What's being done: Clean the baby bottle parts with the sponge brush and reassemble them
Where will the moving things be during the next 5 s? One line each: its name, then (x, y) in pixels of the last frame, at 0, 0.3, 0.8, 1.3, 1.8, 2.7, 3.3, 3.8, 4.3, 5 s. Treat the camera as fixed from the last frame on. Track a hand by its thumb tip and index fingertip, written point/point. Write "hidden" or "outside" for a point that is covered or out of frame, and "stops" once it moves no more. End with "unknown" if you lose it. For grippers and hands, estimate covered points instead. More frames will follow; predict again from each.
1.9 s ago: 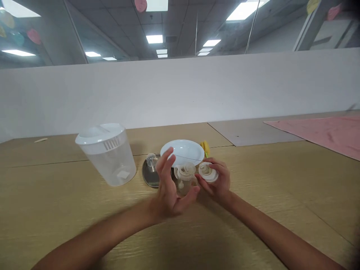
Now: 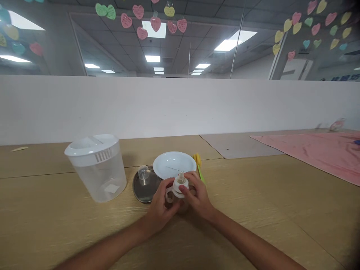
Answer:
clear dome bottle cap: (144, 174) (144, 174) (144, 174) (144, 174) (144, 174) (144, 174) (144, 174) (144, 172) (154, 174) (178, 180)
left hand: (180, 200)/(175, 180) (180, 200)/(173, 177) (180, 200)/(172, 177) (179, 196)/(172, 180) (178, 196)/(174, 180) (179, 202)/(171, 180) (159, 182)/(153, 172) (147, 172)/(141, 160) unknown
right hand: (182, 187)/(179, 178) (188, 184)/(181, 177) (188, 181)/(180, 179) (187, 193)/(182, 191) (190, 189)/(187, 178) (179, 190)/(180, 178) stops

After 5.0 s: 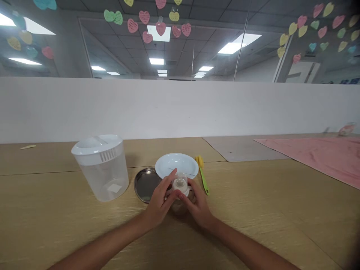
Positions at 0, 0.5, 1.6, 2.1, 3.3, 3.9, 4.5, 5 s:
clear baby bottle with white handles: (179, 200) (180, 201) (180, 200) (180, 200) (180, 200) (180, 201) (180, 203) (183, 208)
white screw collar ring: (180, 186) (180, 186) (181, 187) (181, 188) (181, 187) (180, 189) (181, 190) (184, 195)
silicone nipple with straw: (180, 182) (180, 182) (181, 182) (181, 183) (181, 182) (180, 183) (182, 185) (185, 190)
clear dome bottle cap: (180, 181) (180, 181) (181, 182) (181, 182) (181, 181) (180, 182) (183, 183) (194, 176)
left hand: (178, 190)/(176, 171) (178, 192)/(175, 172) (176, 194)/(175, 176) (181, 204)/(172, 177) (180, 203)/(173, 176) (182, 205)/(172, 176) (182, 206)/(177, 179) (185, 216)/(178, 183)
right hand: (181, 193)/(181, 180) (184, 193)/(182, 182) (183, 193)/(182, 185) (183, 195)/(187, 181) (185, 193)/(187, 174) (191, 189)/(187, 178) (189, 193)/(191, 179) (197, 186)/(201, 176)

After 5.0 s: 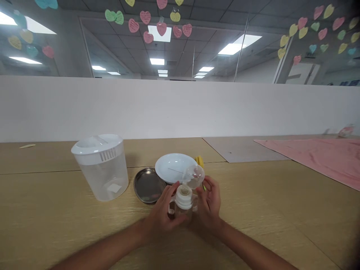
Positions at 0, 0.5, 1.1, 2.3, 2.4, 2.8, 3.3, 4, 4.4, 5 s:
clear baby bottle with white handles: (182, 208) (179, 201) (179, 200) (179, 200) (179, 201) (180, 201) (181, 201) stops
white screw collar ring: (184, 196) (180, 187) (180, 187) (181, 187) (182, 187) (181, 186) (182, 186) (184, 184) (185, 184) (192, 175)
silicone nipple with straw: (184, 191) (180, 181) (180, 181) (181, 181) (182, 183) (182, 182) (183, 181) (185, 177) (185, 185) (191, 177)
clear dome bottle cap: (194, 176) (189, 171) (173, 166) stops
left hand: (185, 217)/(178, 184) (183, 204)/(173, 177) (183, 205)/(174, 178) (181, 205)/(177, 180) (182, 207)/(178, 181) (184, 207)/(181, 184) (185, 208)/(181, 183) (185, 211)/(182, 187) (184, 209)/(182, 186) (185, 210)/(182, 184)
right hand: (197, 187)/(201, 177) (192, 179)/(195, 172) (193, 178)/(188, 171) (180, 194)/(184, 181) (180, 193)/(185, 182) (183, 190)/(183, 182) (193, 184)/(190, 173) (188, 191)/(188, 176) (189, 195)/(188, 178) unknown

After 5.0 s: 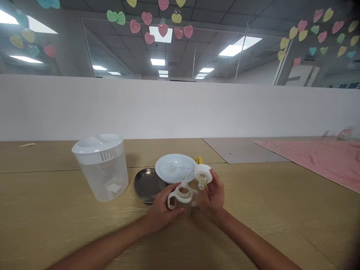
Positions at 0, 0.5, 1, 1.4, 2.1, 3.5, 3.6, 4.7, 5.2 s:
white screw collar ring: (191, 175) (196, 169) (189, 172) (197, 172) (195, 173) (194, 176) (195, 176) (188, 174) (187, 175)
silicone nipple with straw: (191, 177) (196, 171) (189, 172) hidden hidden hidden hidden (176, 174) (176, 174)
clear pitcher with white lid: (102, 167) (102, 167) (102, 167) (102, 167) (102, 167) (102, 167) (102, 167) (102, 167) (111, 170)

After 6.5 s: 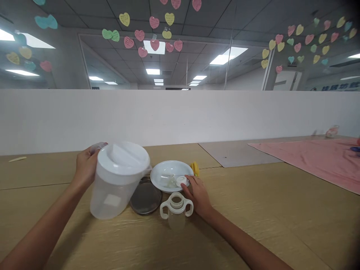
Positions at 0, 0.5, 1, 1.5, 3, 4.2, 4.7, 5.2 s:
clear baby bottle with white handles: (177, 211) (177, 211) (177, 211) (177, 211) (160, 221) (172, 207) stops
white screw collar ring: (182, 181) (182, 181) (182, 181) (182, 181) (174, 182) stops
silicone nipple with straw: (171, 181) (171, 181) (171, 181) (171, 181) (171, 181) (171, 181) (171, 183) (153, 162)
yellow sponge brush with green handle: (195, 170) (195, 170) (195, 170) (195, 170) (195, 170) (196, 174) (197, 175) (207, 161)
right hand: (183, 184)/(184, 177) (183, 184)/(184, 178) (183, 184)/(183, 177) (184, 185)/(184, 178) (165, 238)/(162, 207) (198, 186)/(195, 186) (196, 188)/(196, 185) (202, 178)/(201, 170)

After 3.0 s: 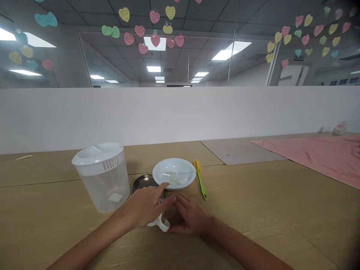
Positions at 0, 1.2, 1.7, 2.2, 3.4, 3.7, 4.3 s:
clear baby bottle with white handles: (163, 218) (174, 204) stops
silicone nipple with straw: (174, 179) (174, 179) (173, 181) (155, 160) (156, 172) (156, 171) (147, 184)
yellow sponge brush with green handle: (199, 173) (198, 172) (199, 173) (209, 159) (185, 168) (181, 172) (181, 169)
left hand: (172, 197)/(169, 185) (171, 183)/(173, 184) (169, 181)/(174, 180) (160, 163)/(158, 161) (167, 172)/(167, 169) (164, 171)/(164, 168) (144, 181)/(144, 183)
right hand: (168, 235)/(165, 204) (200, 184)/(197, 184) (199, 186)/(198, 183) (204, 176)/(204, 168) (193, 181)/(190, 176) (191, 184)/(188, 179) (192, 181)/(191, 183)

